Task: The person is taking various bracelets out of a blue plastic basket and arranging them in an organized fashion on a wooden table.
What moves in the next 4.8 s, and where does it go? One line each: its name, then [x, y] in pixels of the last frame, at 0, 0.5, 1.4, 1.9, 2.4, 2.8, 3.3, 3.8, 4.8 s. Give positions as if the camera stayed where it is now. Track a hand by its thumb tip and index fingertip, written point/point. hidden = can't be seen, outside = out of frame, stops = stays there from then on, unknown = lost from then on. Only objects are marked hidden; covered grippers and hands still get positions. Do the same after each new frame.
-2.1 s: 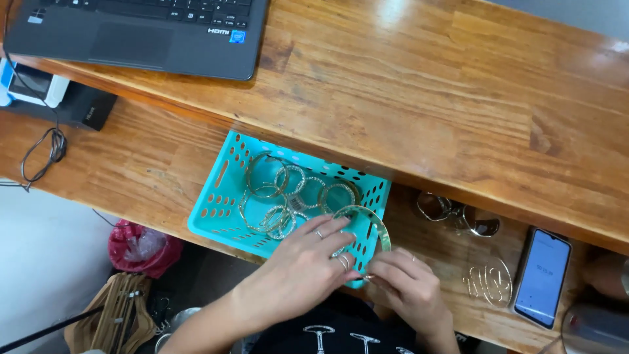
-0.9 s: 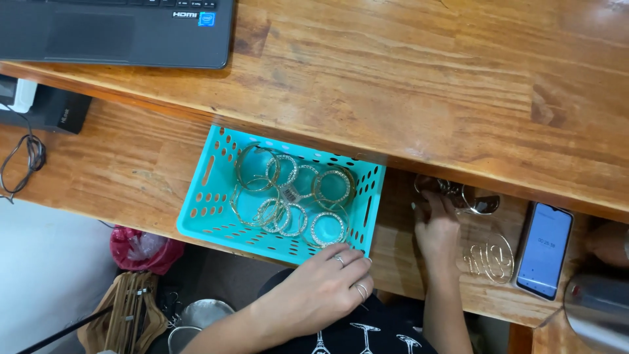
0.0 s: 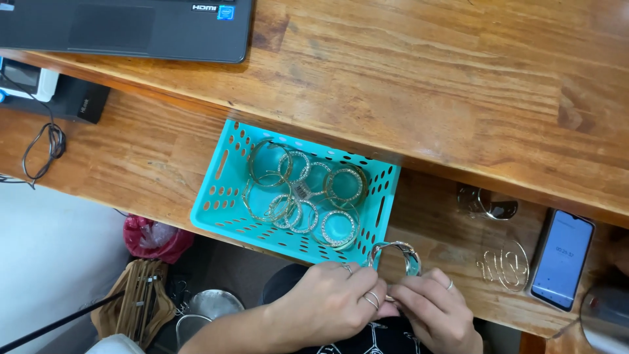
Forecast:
silver openwork cuff: [394, 262] [318, 176] stops
wide hammered metal cuff: [497, 204] [494, 206] [414, 267] [331, 207] [343, 232] [351, 237] stops
gold wire swirl cuff: [503, 265] [503, 265] [503, 265] [503, 265] [490, 263] [494, 251] [426, 277] [356, 191] [345, 183]
left hand: [403, 311]/[373, 292] [313, 194]/[308, 199] [405, 322]/[409, 288] [332, 234]/[324, 235] [341, 241]/[332, 247] [365, 256]/[365, 249] [406, 309]/[398, 289] [328, 211]/[347, 207] [321, 210]/[331, 209]
right hand: [397, 300]/[395, 290] [463, 225]/[502, 202] [400, 308]/[403, 293] [459, 266]/[487, 241] [487, 253]/[496, 236] [485, 250]/[496, 237] [407, 306]/[427, 288] [442, 276]/[449, 266] [406, 279]/[406, 270]

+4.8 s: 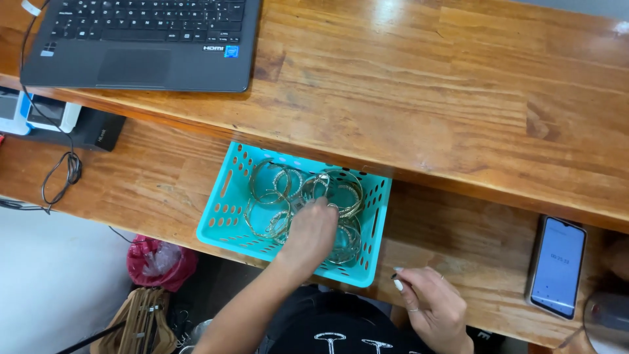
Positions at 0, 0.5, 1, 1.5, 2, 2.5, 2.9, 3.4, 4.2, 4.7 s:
wide gold bangle with sticker: [334, 231] [334, 231] [334, 231] [334, 231] [334, 231] [334, 231] [334, 231] [334, 231] [332, 229] [395, 250]
wide hammered metal cuff: [343, 243] [343, 243] [343, 243] [344, 234] [347, 216] [409, 276] [432, 303] [514, 256] [487, 223] [487, 223]
gold wire swirl cuff: [339, 196] [375, 223] [487, 247] [435, 222] [431, 217] stops
left hand: [318, 224]/[328, 223] [369, 266]/[359, 254] [353, 233]/[349, 210] [349, 256]/[347, 240] [311, 211]/[337, 196] [402, 289]/[414, 270] [416, 313]/[430, 304] [324, 224]/[331, 227] [316, 249]/[324, 256] [379, 268]/[370, 270]
right hand: [400, 284]/[399, 275] [404, 293]/[431, 268] [498, 270]/[488, 272] [436, 238]/[451, 222] [471, 271]/[470, 265] [437, 311]/[443, 270] [453, 321]/[442, 286] [501, 268]/[505, 261] [497, 255]/[502, 253] [412, 308]/[429, 269]

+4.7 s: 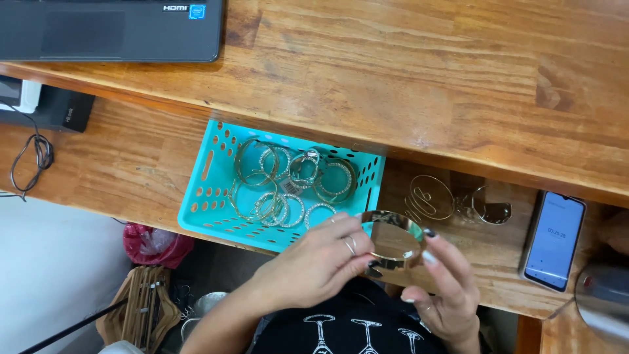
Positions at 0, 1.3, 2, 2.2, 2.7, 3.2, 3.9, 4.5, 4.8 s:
wide gold bangle with sticker: [391, 240] [467, 106] stops
silver openwork cuff: [305, 167] [299, 153] [402, 253] [563, 212] [560, 133] stops
plain wide gold bangle: [335, 180] [335, 180] [335, 180] [335, 180] [335, 180] [334, 179] [351, 228] [392, 269] outside
left hand: [373, 260]/[364, 260] [322, 178]/[321, 176] [424, 313]/[426, 306] [406, 281]/[442, 247] [321, 207]/[341, 196] [325, 207]/[347, 200] [333, 257]/[336, 257] [338, 275]/[355, 220] [359, 272]/[368, 237]
right hand: [408, 295]/[427, 257] [433, 236]/[442, 220] [427, 312]/[425, 292] [544, 263]/[561, 247] [545, 163]/[577, 148] [410, 286]/[416, 279] [375, 264]/[388, 213] [430, 320]/[412, 305] [590, 292]/[571, 289]

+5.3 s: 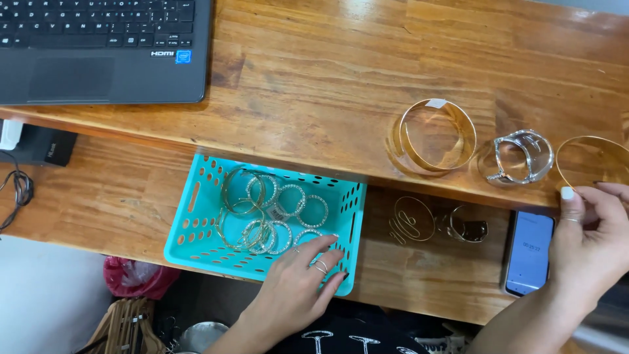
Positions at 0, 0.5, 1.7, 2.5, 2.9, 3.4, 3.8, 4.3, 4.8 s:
plain wide gold bangle: [595, 169] [580, 170] stops
rhinestone bracelet: [289, 200] [289, 200] [358, 176] [362, 126] stops
rhinestone bracelet: [312, 210] [312, 210] hidden [326, 211] [332, 213] [384, 267] [407, 287] [391, 264] [383, 256]
left hand: [342, 275]/[341, 257] [299, 253]/[307, 228] [339, 218]/[374, 175] [325, 233]/[327, 235] [316, 232]/[334, 216] [368, 284]/[372, 274] [348, 270]/[343, 231] [298, 257]/[309, 251] [304, 252]/[311, 250]
right hand: [572, 191]/[576, 193] [519, 268]/[531, 256] [377, 289]/[373, 276] [369, 299]/[366, 286] [368, 293]/[366, 280] [413, 288]/[400, 262] [430, 312]/[419, 301] [395, 283]/[394, 274] [395, 275]/[392, 264]

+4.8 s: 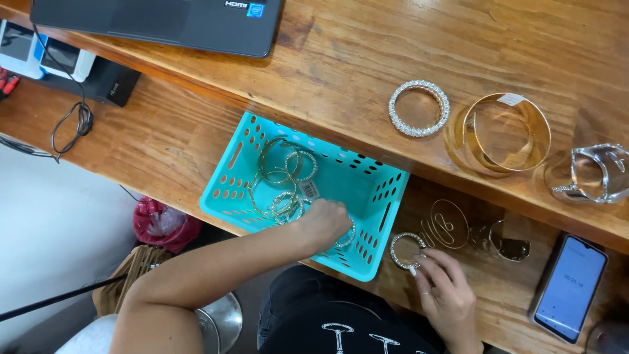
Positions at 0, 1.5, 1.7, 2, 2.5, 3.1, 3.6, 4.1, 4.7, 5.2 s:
rhinestone bracelet: [341, 232] [453, 267] stops
rhinestone bracelet: [301, 210] [305, 212] [303, 214] [309, 229] [362, 219] [410, 244] [506, 304] [493, 288] stops
rhinestone bracelet: [287, 207] [288, 205] [295, 205] [308, 204] [344, 202] [361, 202] [373, 215] [398, 251] [440, 250] [402, 210]
left hand: [325, 232]/[332, 232] [298, 221]/[302, 226] [294, 222]/[298, 226] [308, 233]/[294, 229] [353, 220]/[349, 222] [361, 224]/[375, 225] [365, 226]/[373, 206] [387, 235]/[397, 222] [329, 203]/[324, 179] [287, 184]/[296, 178]
right hand: [417, 272]/[417, 260] [438, 279]/[440, 268] [438, 278]/[437, 270] [419, 275]/[419, 267] [375, 235]/[382, 205] [429, 255]/[435, 238] [522, 312]/[531, 308] [480, 306]/[491, 291] [435, 275]/[438, 262] [401, 240]/[401, 228]

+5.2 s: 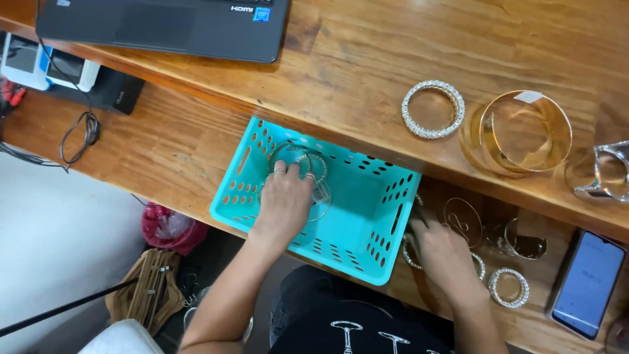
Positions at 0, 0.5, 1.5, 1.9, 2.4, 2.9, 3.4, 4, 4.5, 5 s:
rhinestone bracelet: [311, 166] [320, 165] [370, 214] [362, 194] [389, 227] [457, 249] [604, 206] [609, 178] stops
textured gold bangle: [290, 161] [297, 162] [362, 194] [340, 189] [352, 208] [351, 198] [343, 208] [351, 221] [442, 288] [449, 282]
thin gold bangle with tag: hidden hidden [351, 237] [350, 235] [348, 201] [349, 186] [330, 178] stops
thin gold wire armlet: [310, 200] [310, 200] [360, 235] [354, 227] [364, 231] [376, 197] [369, 209] [376, 200] [376, 200] [369, 208]
left hand: [299, 185]/[307, 179] [314, 181]/[332, 161] [364, 225]/[364, 174] [354, 186]/[345, 150] [370, 225]/[375, 174] [370, 222]/[379, 198] [330, 220]/[344, 188] [334, 207]/[351, 191] [375, 249]/[404, 201] [352, 200]/[375, 197]
right hand: [415, 240]/[415, 227] [405, 284]/[403, 253] [380, 215]/[381, 204] [377, 231]/[365, 229] [395, 225]/[406, 190] [467, 280]/[485, 243] [604, 224]/[597, 217] [451, 276]/[453, 245] [481, 320]/[472, 308] [455, 316]/[454, 306]

